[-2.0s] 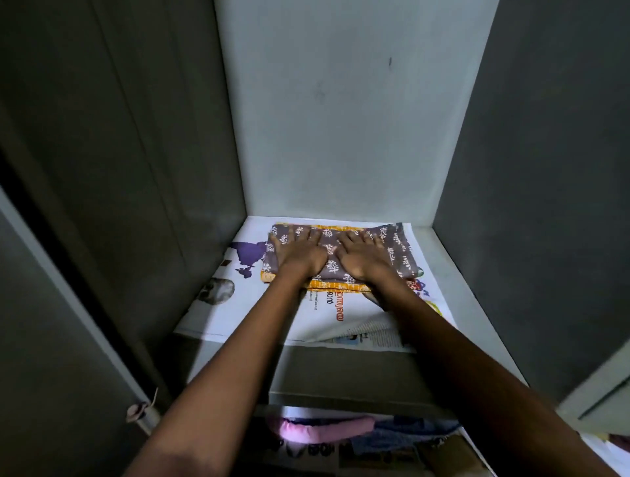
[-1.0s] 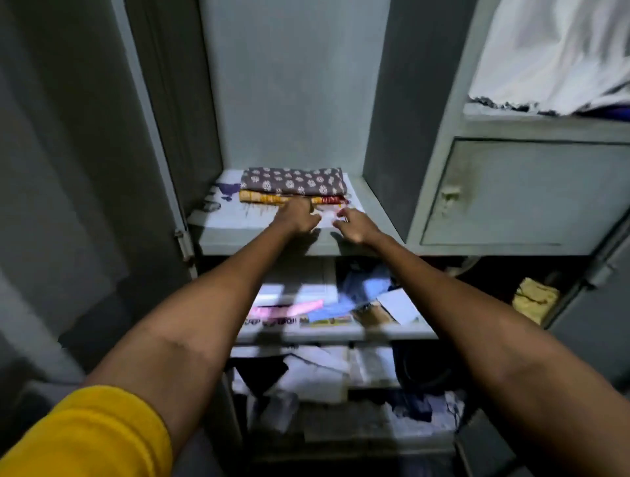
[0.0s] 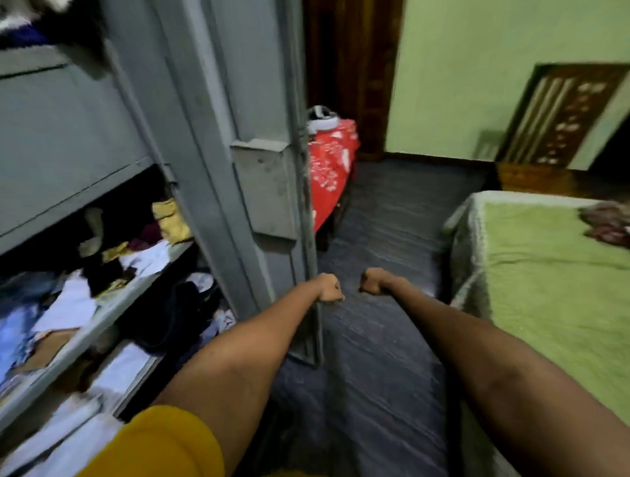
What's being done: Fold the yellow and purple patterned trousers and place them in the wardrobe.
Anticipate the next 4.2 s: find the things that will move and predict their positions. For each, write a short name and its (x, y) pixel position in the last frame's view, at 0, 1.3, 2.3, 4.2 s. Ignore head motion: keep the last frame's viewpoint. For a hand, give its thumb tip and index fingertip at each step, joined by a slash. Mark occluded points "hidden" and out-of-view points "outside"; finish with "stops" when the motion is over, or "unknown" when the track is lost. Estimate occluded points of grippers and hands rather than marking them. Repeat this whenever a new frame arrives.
yellow and purple patterned garment: (605, 213) (605, 213) (605, 213) (570, 198)
left hand: (343, 299)/(334, 303) (497, 174)/(487, 178) (578, 167)/(579, 169) (590, 169)/(595, 172)
right hand: (360, 288)/(366, 288) (521, 192)/(527, 192) (584, 175)/(594, 181) (623, 172)/(601, 172)

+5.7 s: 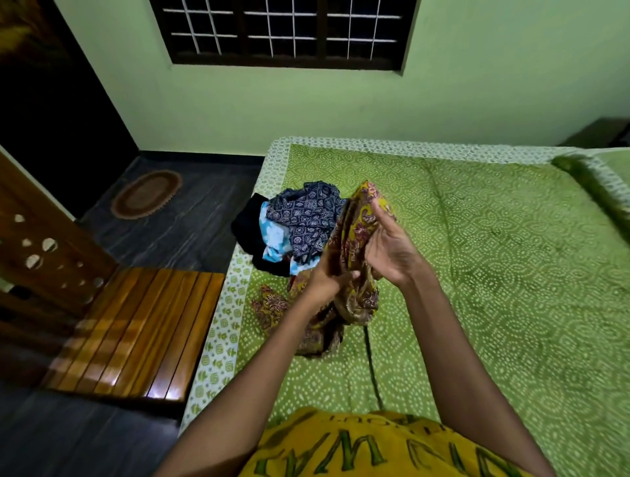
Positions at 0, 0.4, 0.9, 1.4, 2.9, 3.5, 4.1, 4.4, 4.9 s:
yellow and purple patterned garment: (346, 270) (345, 272) (331, 270) (322, 281) (330, 271) (333, 254) (319, 270) (319, 272) (318, 261)
left hand: (359, 273)/(342, 252) (293, 197)/(297, 207) (316, 256)/(282, 227) (320, 242)/(340, 259) (245, 181)/(253, 196) (245, 155)/(244, 159) (323, 192)/(334, 160) (332, 179)/(330, 181) (318, 159)/(324, 162)
right hand: (365, 199)/(346, 204) (404, 187)/(403, 176) (368, 190)/(400, 170) (356, 216)/(354, 215) (451, 203)/(439, 202) (478, 176)/(469, 175) (365, 179)/(353, 182) (357, 153)/(357, 153) (350, 196)/(351, 193)

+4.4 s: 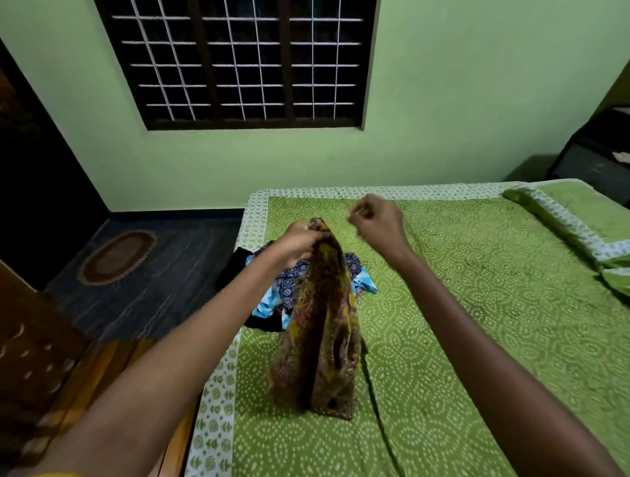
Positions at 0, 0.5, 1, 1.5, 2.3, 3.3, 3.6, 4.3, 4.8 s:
yellow and purple patterned garment: (323, 329) (321, 319) (322, 317) (329, 296) (338, 284) (341, 305) (337, 320) (334, 307) (406, 300)
left hand: (326, 238)/(324, 240) (311, 221)/(318, 224) (247, 230)/(250, 242) (220, 227)/(226, 231) (230, 224)/(227, 204) (274, 227)/(288, 224) (357, 232)/(342, 233) (302, 229)/(308, 224) (362, 218)/(375, 214)
right hand: (349, 215)/(349, 214) (346, 253)/(346, 250) (394, 236)/(393, 234) (428, 232)/(423, 231) (450, 213)/(443, 196) (390, 234)/(396, 219) (361, 230)/(352, 227) (399, 262)/(400, 262) (522, 220)/(523, 232)

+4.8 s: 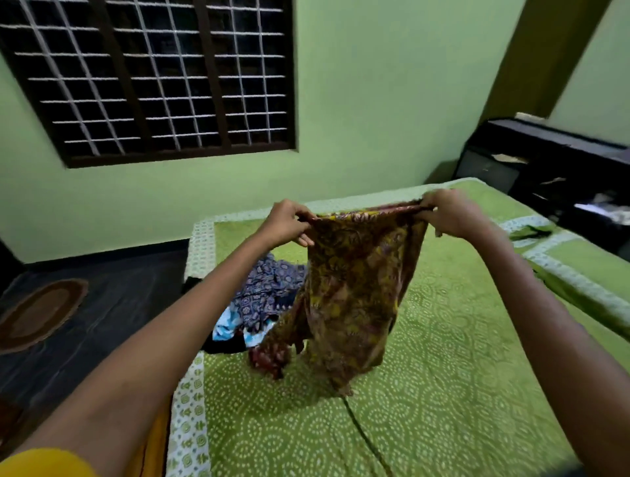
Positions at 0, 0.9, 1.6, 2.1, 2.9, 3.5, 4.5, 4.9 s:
yellow and purple patterned garment: (352, 290) (451, 345) (474, 230) (460, 263) (438, 353) (438, 353) (412, 362) (414, 365)
left hand: (304, 225)/(314, 220) (441, 228)/(454, 229) (452, 169)/(459, 169) (428, 266)/(437, 264) (425, 405)/(415, 382) (425, 415)/(408, 389) (384, 382)/(384, 376) (391, 377)/(387, 374)
right hand: (419, 211)/(421, 219) (554, 263)/(538, 263) (522, 181)/(519, 179) (496, 285)/(493, 275) (431, 420)/(433, 404) (437, 358)/(448, 346) (400, 374)/(414, 381) (417, 387)/(417, 388)

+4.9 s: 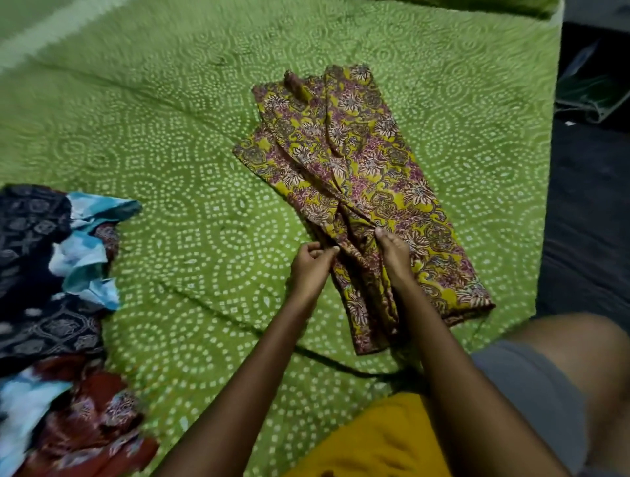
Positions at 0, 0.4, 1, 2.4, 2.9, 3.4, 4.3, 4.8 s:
yellow and purple patterned garment: (359, 202) (376, 192) (377, 198) (363, 192) (354, 195) (357, 195) (360, 203) (352, 201)
left hand: (335, 247)/(325, 247) (345, 229)/(345, 239) (380, 226)/(362, 211) (234, 183)/(235, 189) (257, 193)/(236, 188) (196, 186)/(206, 184) (215, 216)/(202, 207) (392, 229)/(375, 199)
right hand: (378, 228)/(374, 229) (377, 235)/(372, 242) (393, 232)/(390, 229) (316, 249)/(322, 228) (346, 162)/(390, 153) (313, 248)/(315, 235) (315, 259)/(318, 230) (416, 195)/(409, 197)

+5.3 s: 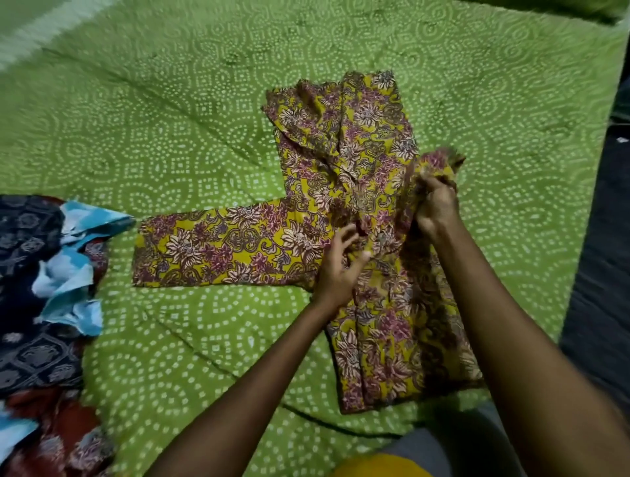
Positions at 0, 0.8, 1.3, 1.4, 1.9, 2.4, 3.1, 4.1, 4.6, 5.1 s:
yellow and purple patterned garment: (354, 236) (347, 236) (349, 236) (347, 239) (347, 236) (350, 241) (358, 269) (358, 257) (357, 254) (354, 238)
left hand: (368, 249)/(356, 226) (181, 226)/(174, 242) (152, 241)/(147, 250) (155, 242)/(140, 244) (149, 227)/(141, 224) (223, 260)/(191, 238) (357, 410)/(360, 391) (366, 321)/(349, 331) (358, 359)/(350, 362) (318, 200)/(313, 209)
right hand: (415, 172)/(417, 173) (289, 255)/(290, 234) (287, 220)/(296, 212) (291, 207)/(304, 204) (301, 193)/(307, 191) (316, 282)/(314, 264) (469, 372)/(466, 362) (374, 375)/(356, 350) (425, 345)/(424, 343) (319, 285)/(309, 266)

